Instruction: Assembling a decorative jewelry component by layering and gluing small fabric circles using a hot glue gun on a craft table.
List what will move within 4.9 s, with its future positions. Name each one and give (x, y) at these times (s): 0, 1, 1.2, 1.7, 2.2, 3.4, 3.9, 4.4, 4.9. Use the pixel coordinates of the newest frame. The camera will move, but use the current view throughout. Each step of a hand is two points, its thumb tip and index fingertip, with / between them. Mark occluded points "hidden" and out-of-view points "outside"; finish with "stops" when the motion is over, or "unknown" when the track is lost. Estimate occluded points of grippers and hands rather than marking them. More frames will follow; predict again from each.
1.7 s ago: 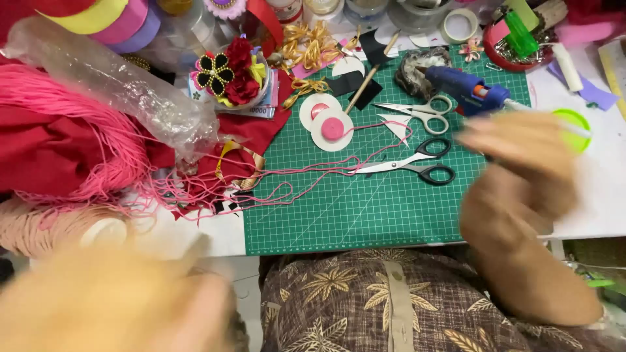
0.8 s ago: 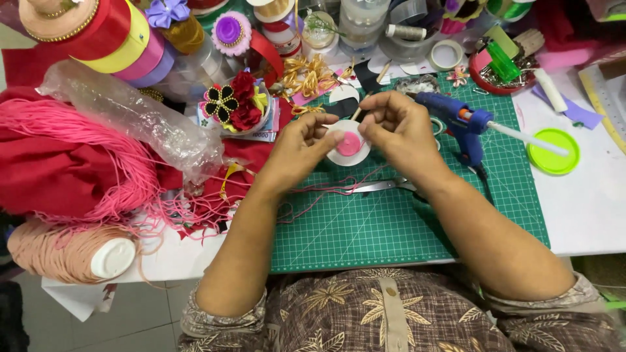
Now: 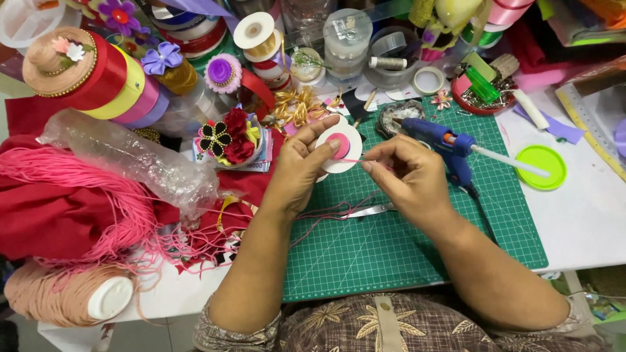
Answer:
white disc with pink coiled center: (338, 148) (346, 153) (348, 155) (346, 155) (351, 161) (355, 168) stops
blue hot glue gun: (444, 144) (444, 144) (446, 141) (495, 135) (453, 208) (448, 202) stops
left hand: (339, 140)/(335, 117) (337, 154)/(342, 133) (341, 158)/(346, 136) (345, 163)/(333, 121) (356, 173)/(343, 141) (362, 177)/(357, 166) (362, 177)/(358, 167) stops
right hand: (363, 162)/(365, 154) (460, 179)/(497, 156) (437, 169)/(453, 145) (478, 152)/(471, 147) (445, 227)/(449, 211) (439, 219)/(437, 222) (439, 218)/(439, 221) (439, 221)/(442, 226) (438, 223)/(444, 224)

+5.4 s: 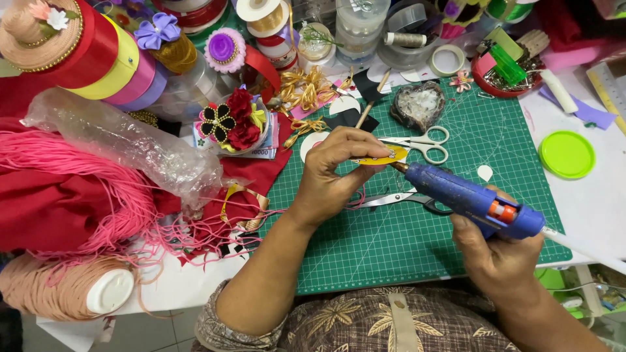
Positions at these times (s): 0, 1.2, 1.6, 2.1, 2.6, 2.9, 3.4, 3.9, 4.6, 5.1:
white disc with pink coiled center: (379, 156) (368, 150) (368, 149) (365, 149) (366, 141) (366, 149) (371, 169) (376, 182) (376, 189) (369, 190)
blue hot glue gun: (473, 200) (489, 107) (471, 118) (476, 120) stops
pink cord strand: (357, 198) (357, 193) (360, 193) (359, 193) (354, 197) (354, 199) (355, 212) (357, 215) (339, 221) (334, 221)
left hand: (384, 165)/(386, 152) (375, 160)/(366, 150) (375, 160)/(366, 146) (373, 161)/(365, 146) (368, 155)/(347, 115) (363, 149)/(361, 129) (370, 163)/(376, 154) (376, 178)/(381, 167) (373, 186)/(373, 164) (368, 185)/(375, 151)
right hand: (457, 220)/(469, 201) (475, 123)/(477, 140) (458, 134)/(464, 138) (559, 216)/outside (389, 176)/(399, 143) (399, 168)/(402, 161) (401, 166)/(403, 167) (400, 178)/(401, 176) (389, 182)/(389, 180) (385, 183)/(385, 180)

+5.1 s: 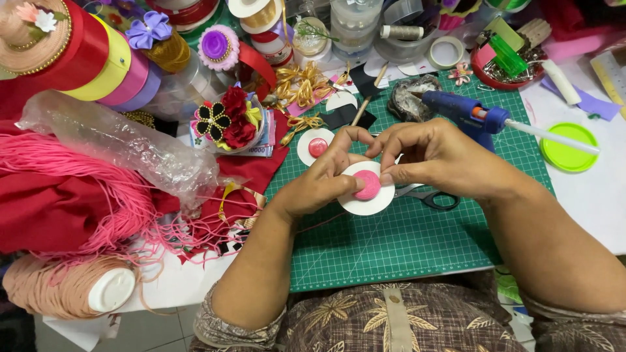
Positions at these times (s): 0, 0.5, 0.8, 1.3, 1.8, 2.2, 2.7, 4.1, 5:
white disc with pink coiled center: (366, 187) (363, 140) (359, 138) (362, 149) (364, 146) (364, 130) (366, 132) (365, 139) (368, 130)
pink cord strand: (331, 219) (360, 203) (361, 203) (364, 204) (363, 204) (362, 203) (362, 200) (357, 200) (358, 198)
left hand: (365, 182)/(372, 147) (367, 147)/(358, 124) (371, 154)/(359, 119) (368, 166)/(362, 130) (367, 163)/(363, 120) (365, 146)/(347, 103) (365, 147)/(349, 99) (372, 152)/(362, 127) (362, 141)/(358, 120)
right hand: (382, 180)/(382, 176) (377, 141)/(384, 137) (378, 139)/(384, 131) (384, 144)/(388, 140) (384, 143)/(387, 139) (380, 137)/(384, 137) (388, 139)/(389, 142) stops

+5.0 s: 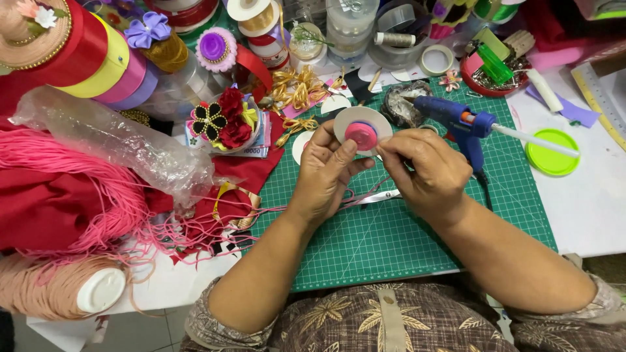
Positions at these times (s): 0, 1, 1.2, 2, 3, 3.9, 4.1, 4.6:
white disc with pink coiled center: (362, 132) (349, 128) (350, 130) (347, 133) (357, 133) stops
blue hot glue gun: (459, 120) (459, 120) (459, 121) (433, 189) (432, 184) (437, 177) stops
left hand: (356, 142)/(352, 122) (342, 135)/(340, 125) (341, 135)/(336, 130) (342, 138)/(337, 129) (354, 142)/(347, 128) stops
right hand: (380, 140)/(381, 143) (460, 164)/(488, 131) (446, 148)/(452, 144) (432, 205)/(434, 187) (428, 205)/(431, 189) (429, 200)/(433, 191) stops

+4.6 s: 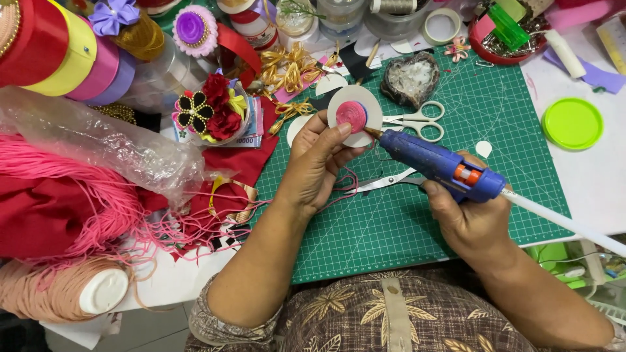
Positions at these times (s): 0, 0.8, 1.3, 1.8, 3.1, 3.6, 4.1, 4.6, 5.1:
white disc with pink coiled center: (353, 116) (354, 116) (356, 115) (359, 118) (362, 123) (363, 127) (363, 129) (359, 134) (355, 135)
blue hot glue gun: (442, 166) (447, 164) (454, 164) (461, 168) (464, 168) (464, 168) (463, 168) (454, 171) (458, 171)
left hand: (349, 127)/(346, 114) (350, 126)/(350, 111) (350, 127)/(351, 108) (353, 132)/(353, 110) (355, 133)/(353, 115) (357, 134)/(360, 121) (361, 139)/(364, 122) (357, 141)/(366, 120) (353, 142)/(344, 101)
right hand: (431, 186)/(437, 173) (433, 184)/(440, 169) (437, 186)/(446, 167) (443, 189)/(454, 166) (445, 188)/(455, 171) (447, 188)/(459, 171) (446, 189)/(460, 172) (441, 191)/(453, 167) (446, 189)/(459, 174)

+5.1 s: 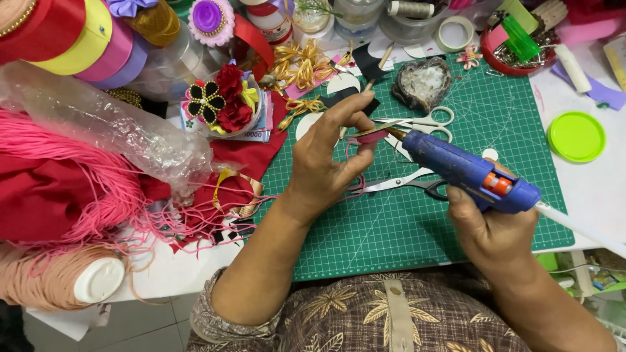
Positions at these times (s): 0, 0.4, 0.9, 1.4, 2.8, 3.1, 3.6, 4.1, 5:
white disc with pink coiled center: (372, 133) (369, 133) (370, 134) (366, 132) (338, 105) (342, 108) (336, 108) (349, 118) (360, 129)
blue hot glue gun: (471, 174) (466, 176) (454, 178) (492, 181) (492, 91) stops
left hand: (367, 140)/(365, 98) (371, 138)/(365, 100) (366, 138)/(373, 100) (369, 138)/(359, 93) (330, 106)/(326, 92) (336, 108)/(330, 97) (332, 105)/(325, 91) (345, 116)/(337, 92) (356, 128)/(346, 107)
right hand: (455, 193)/(467, 178) (450, 195)/(459, 182) (443, 199)/(456, 175) (471, 198)/(484, 167) (556, 192)/outside (349, 178)/(367, 120) (377, 131)/(372, 129) (385, 131)/(386, 129) (391, 123)/(393, 122)

